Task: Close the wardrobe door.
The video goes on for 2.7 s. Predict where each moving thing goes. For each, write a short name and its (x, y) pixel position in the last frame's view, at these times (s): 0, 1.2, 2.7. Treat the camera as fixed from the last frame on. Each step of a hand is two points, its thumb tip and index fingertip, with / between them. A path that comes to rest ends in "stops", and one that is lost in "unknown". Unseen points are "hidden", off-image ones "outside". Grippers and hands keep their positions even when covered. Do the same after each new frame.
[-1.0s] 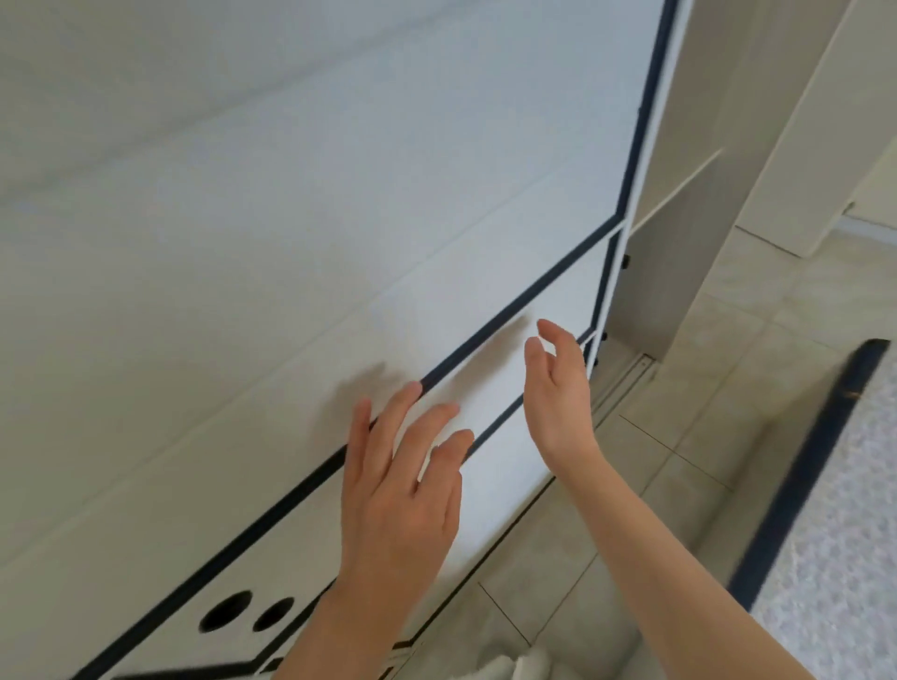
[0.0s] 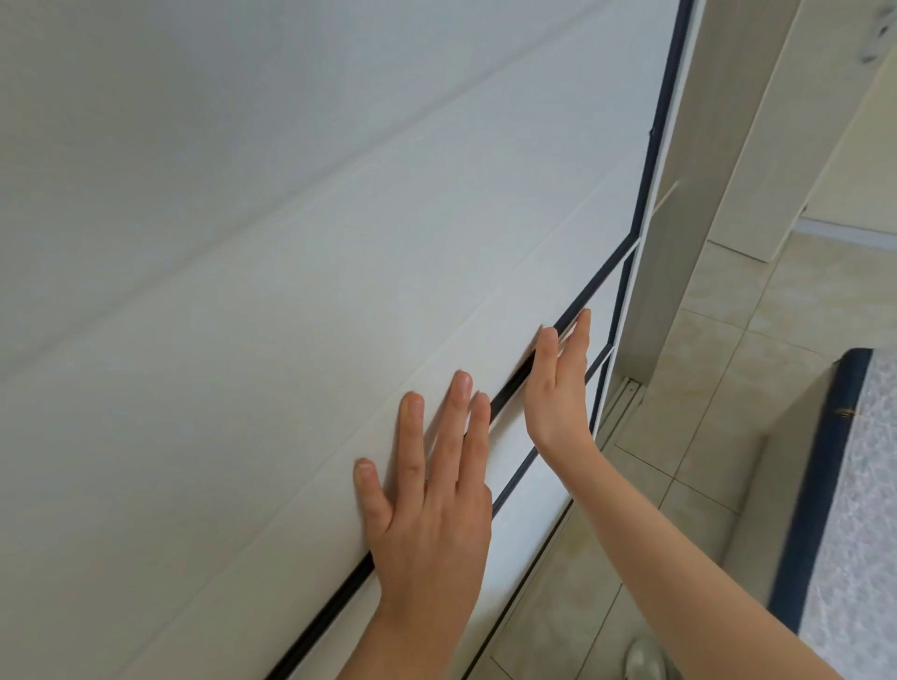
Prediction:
white sliding wardrobe door with black trim: (399, 308) (609, 124) (638, 111)
left hand: (455, 458)/(472, 394) (648, 214)/(675, 163) (691, 222)/(695, 210)
right hand: (551, 328)/(585, 309) (704, 161)/(717, 145) (709, 204)/(708, 180)

